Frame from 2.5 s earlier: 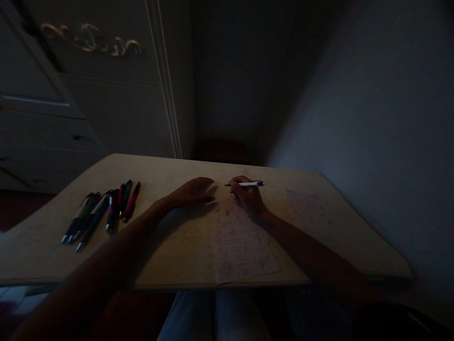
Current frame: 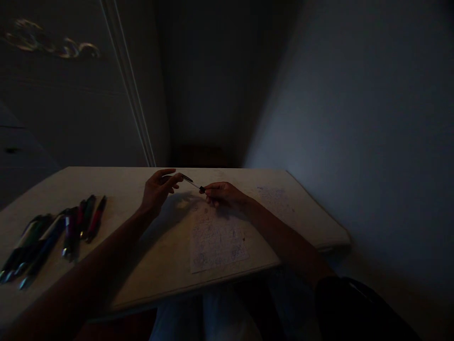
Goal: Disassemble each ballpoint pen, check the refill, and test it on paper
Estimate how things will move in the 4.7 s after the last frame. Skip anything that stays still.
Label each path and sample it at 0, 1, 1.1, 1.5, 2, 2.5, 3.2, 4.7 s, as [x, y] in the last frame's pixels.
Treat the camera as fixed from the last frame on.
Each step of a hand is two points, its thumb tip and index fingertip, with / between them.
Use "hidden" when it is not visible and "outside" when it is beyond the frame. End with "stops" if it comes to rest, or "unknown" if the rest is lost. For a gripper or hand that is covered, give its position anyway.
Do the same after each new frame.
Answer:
white pen with black grip: [195, 185] [285, 192] [284, 193] [290, 196] stops
red pen barrel: [96, 219] [96, 219] [96, 219] [96, 219] [96, 219] [99, 214] [202, 192] [200, 188]
left hand: [181, 175]/[177, 173] [167, 181]/[166, 179] [162, 180]/[162, 179] [144, 200]/[149, 194] [100, 222]/[92, 224] [95, 218]/[90, 219] [200, 193]/[195, 191] [192, 190]/[189, 194]
right hand: [205, 191]/[203, 192] [290, 201]/[287, 193] [291, 201]/[288, 193] [259, 221]/[252, 217] [253, 232]/[247, 227] [252, 232]/[247, 227] [227, 191]/[224, 190] [220, 182]/[218, 195]

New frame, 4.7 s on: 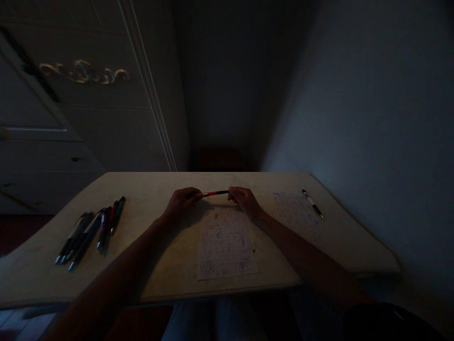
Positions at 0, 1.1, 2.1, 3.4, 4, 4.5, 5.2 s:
small silver pen tip: hidden hidden hidden [231, 191] [241, 192] stops
left hand: [203, 195]/[202, 198] [197, 192]/[198, 199] [197, 189]/[198, 193] [196, 187]/[195, 199] [198, 191]/[197, 193] stops
right hand: [230, 188]/[229, 201] [225, 193]/[224, 196] [230, 189]/[230, 196] [232, 189]/[231, 192] [245, 193]/[239, 194] [247, 191]/[241, 186] [243, 189]/[241, 191]

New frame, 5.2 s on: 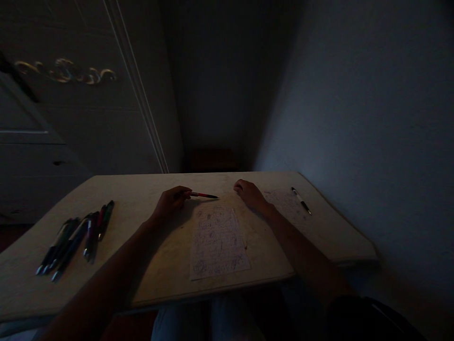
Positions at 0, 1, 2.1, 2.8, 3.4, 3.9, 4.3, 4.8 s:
left hand: [192, 193]/[191, 193] [193, 195]/[193, 194] [199, 198]/[198, 202] [203, 200]/[200, 195] [198, 198]/[196, 193] [197, 198]/[196, 191] [194, 194]/[192, 205] [197, 196]/[194, 204]
right hand: [236, 189]/[234, 190] [239, 186]/[235, 187] [220, 202]/[216, 205] [220, 199]/[215, 202] [218, 200]/[219, 198] stops

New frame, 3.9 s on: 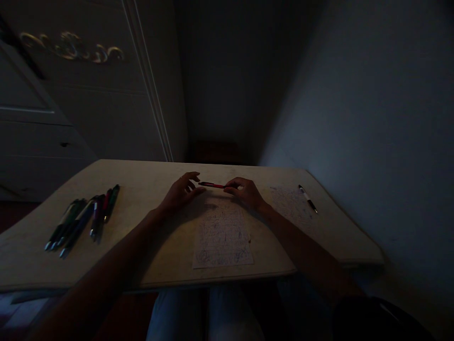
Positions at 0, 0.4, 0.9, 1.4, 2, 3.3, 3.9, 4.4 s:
red pen barrel: [211, 185] [211, 188] [213, 187] [213, 189] [215, 188] [205, 188] stops
left hand: [203, 188]/[201, 182] [200, 184]/[197, 196] [203, 187]/[199, 194] [205, 192]/[200, 191] [204, 190]/[201, 192] [198, 186]/[198, 185] [195, 182]/[197, 183] [197, 190]/[196, 189]

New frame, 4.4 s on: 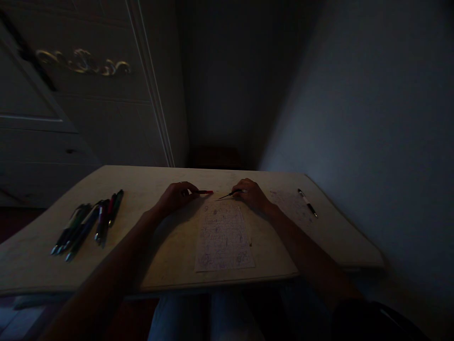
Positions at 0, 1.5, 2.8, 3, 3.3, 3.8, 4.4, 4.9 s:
thin pen refill: [223, 197] [217, 200] [217, 201] [216, 200] [213, 199] [213, 199] [210, 190] [212, 196]
left hand: [199, 194]/[198, 193] [205, 201]/[205, 201] [204, 204]/[203, 204] [203, 203]/[202, 203] [201, 201]/[201, 200] [199, 191]/[200, 192] [198, 188]/[199, 188] [201, 195]/[201, 195]

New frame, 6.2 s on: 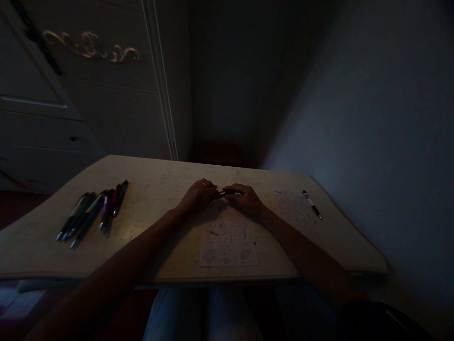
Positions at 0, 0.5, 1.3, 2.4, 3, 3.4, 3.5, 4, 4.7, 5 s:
black pen grip section: [228, 192] [237, 185] [236, 189] [238, 191] [238, 191] [236, 189] stops
left hand: [218, 195]/[220, 196] [219, 203]/[219, 196] [218, 221]/[216, 218] [186, 171]/[174, 185] [210, 191]/[209, 189] [210, 194]/[211, 194] [211, 195]/[211, 194] [210, 193]/[210, 194] [207, 188]/[208, 191] [208, 188]/[208, 191]
right hand: [225, 196]/[222, 190] [236, 187]/[234, 182] [237, 191]/[234, 186] [272, 165]/[267, 183] [244, 179]/[244, 188] [237, 190]/[235, 189] [237, 191]/[235, 189] [238, 191]/[235, 191] stops

